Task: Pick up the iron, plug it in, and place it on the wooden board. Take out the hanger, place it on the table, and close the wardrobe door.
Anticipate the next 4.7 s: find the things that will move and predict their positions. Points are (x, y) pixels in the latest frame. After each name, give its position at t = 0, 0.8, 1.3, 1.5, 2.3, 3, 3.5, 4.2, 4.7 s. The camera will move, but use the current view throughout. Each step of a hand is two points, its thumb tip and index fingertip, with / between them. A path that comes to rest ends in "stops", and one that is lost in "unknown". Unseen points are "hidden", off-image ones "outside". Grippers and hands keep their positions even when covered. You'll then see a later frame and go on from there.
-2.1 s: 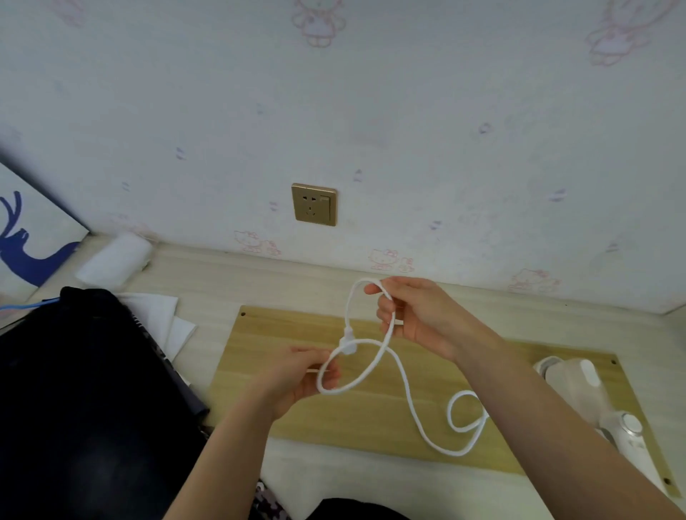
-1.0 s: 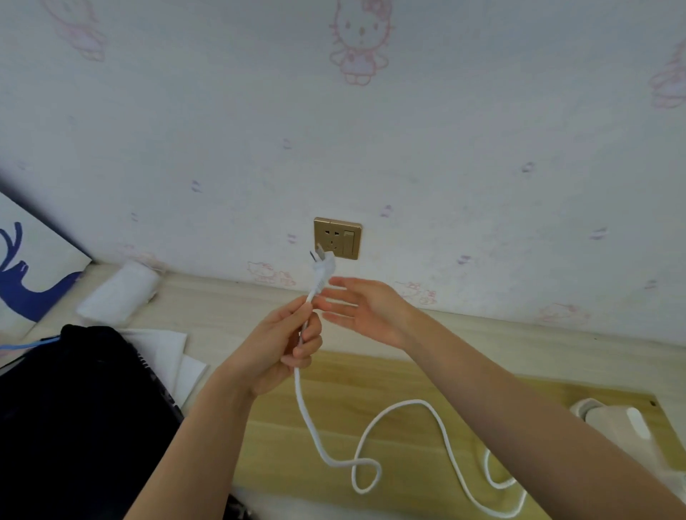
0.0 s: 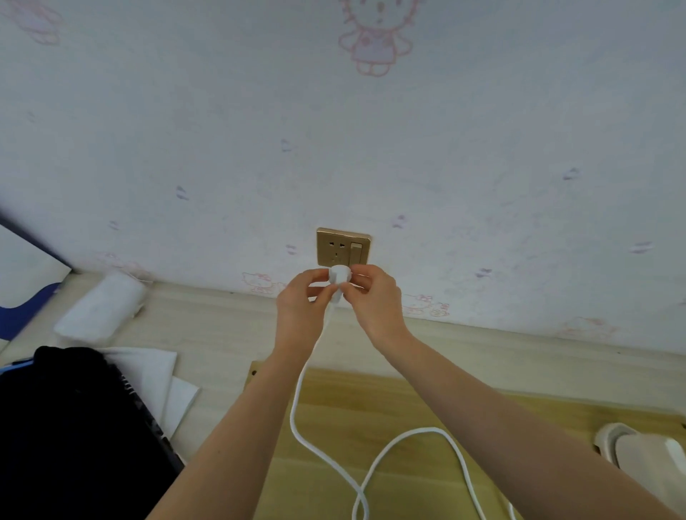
white power plug with cord: (340, 277) (336, 263) (337, 260) (337, 261) (345, 272) (345, 272) hidden hidden hidden
left hand: (334, 281)/(333, 270) (329, 269)/(328, 261) (327, 268)/(330, 257) (328, 269)/(327, 259) (454, 417)/(447, 395) outside outside unknown
right hand: (343, 282)/(349, 268) (339, 264)/(343, 260) (341, 264)/(342, 263) (341, 264)/(344, 264) (536, 430)/(537, 388) outside outside unknown

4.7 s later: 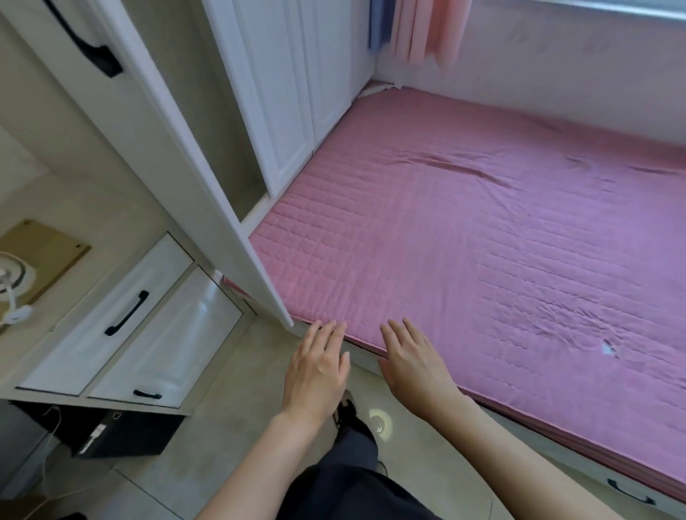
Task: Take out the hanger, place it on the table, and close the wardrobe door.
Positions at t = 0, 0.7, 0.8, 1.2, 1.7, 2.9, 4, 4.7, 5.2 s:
bunch of yellow and pink hangers: hidden hidden outside outside outside outside outside outside (147, 18)
left hand: (346, 353)/(340, 325) (317, 214)/(307, 195) (306, 205)/(295, 186) (258, 161)/(240, 146) (162, 61)/(133, 36) outside outside outside (150, 15)/(155, 21)
right hand: (384, 369)/(390, 336) (345, 226)/(346, 202) (334, 210)/(333, 187) (288, 148)/(279, 129) (184, 36)/(165, 18) outside outside outside outside

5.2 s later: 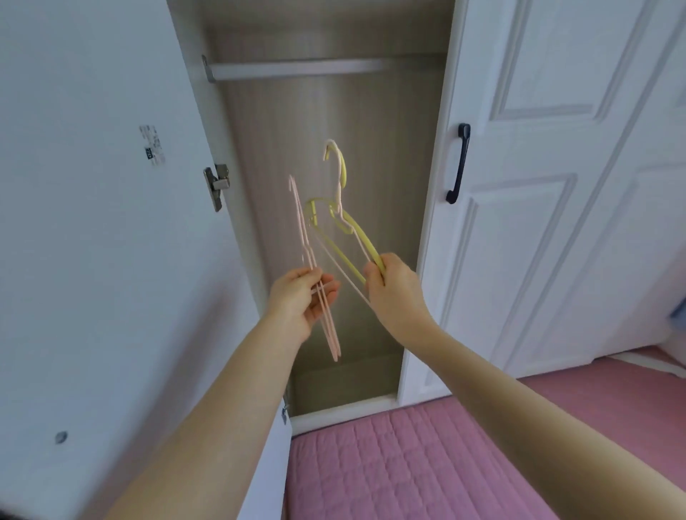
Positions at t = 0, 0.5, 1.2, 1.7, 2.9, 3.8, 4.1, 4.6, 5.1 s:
bunch of yellow and pink hangers: (339, 255) (357, 399) outside outside outside outside outside (45, 446) (77, 359)
left hand: (319, 272)/(325, 274) (335, 421)/(338, 416) outside outside outside outside outside (59, 408)/(81, 410) (82, 328)/(98, 323)
right hand: (369, 261)/(366, 267) (398, 415)/(389, 426) outside outside unknown

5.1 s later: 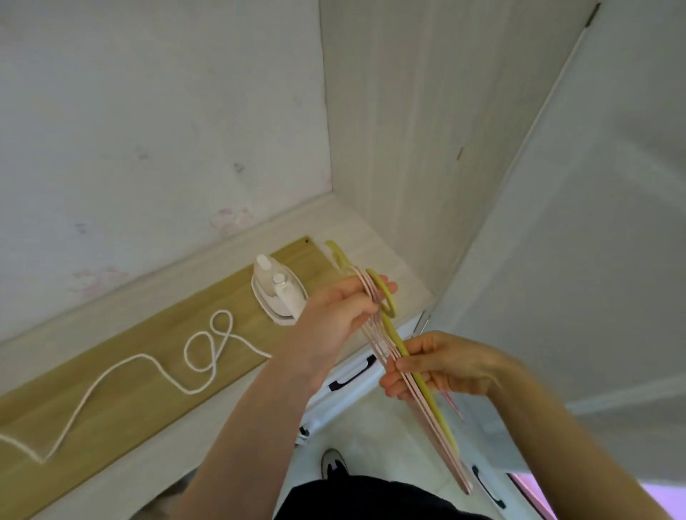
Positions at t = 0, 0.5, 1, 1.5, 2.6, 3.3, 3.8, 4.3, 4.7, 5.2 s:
bunch of yellow and pink hangers: (391, 346) (378, 286) (352, 241) (354, 236) (359, 245) (358, 246) (366, 254) stops
left hand: (374, 307)/(396, 294) (364, 238)/(381, 250) (327, 242)/(341, 240) (324, 248)/(330, 243) (325, 275)/(302, 258) (335, 286)/(318, 263) (358, 290)/(353, 252) (414, 344)/(427, 321) (502, 389)/(518, 358) outside
right hand: (395, 368)/(382, 375) (383, 314)/(375, 320) (371, 279)/(371, 288) (371, 265)/(371, 272) (371, 268)/(367, 273) (372, 269)/(368, 265) (390, 310)/(396, 284) (446, 374)/(469, 345) (545, 437)/(572, 408) outside

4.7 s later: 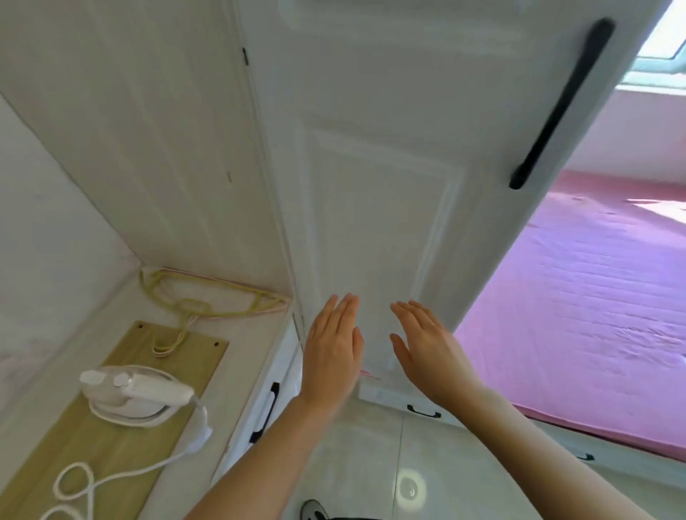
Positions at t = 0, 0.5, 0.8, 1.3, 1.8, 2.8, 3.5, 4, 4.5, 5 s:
white wardrobe door with black handle: (418, 150) (418, 150) (390, 140) (387, 109) (391, 105) (356, 80) (281, 68) (253, 79) (236, 65) (241, 66)
left hand: (355, 326)/(354, 299) (440, 280)/(432, 239) (462, 233)/(458, 180) (492, 213)/(488, 158) (489, 196)/(485, 150) (449, 145)/(450, 106) (382, 123)/(382, 90) (353, 118)/(353, 82) (336, 113)/(334, 79) (319, 108)/(315, 71)
right hand: (394, 337)/(397, 307) (497, 292)/(487, 272) (515, 240)/(522, 223) (505, 218)/(507, 218) (510, 200)/(506, 203) (473, 128)/(469, 131) (387, 106)/(389, 101) (362, 96)/(368, 67) (341, 114)/(343, 77) (328, 115)/(334, 81)

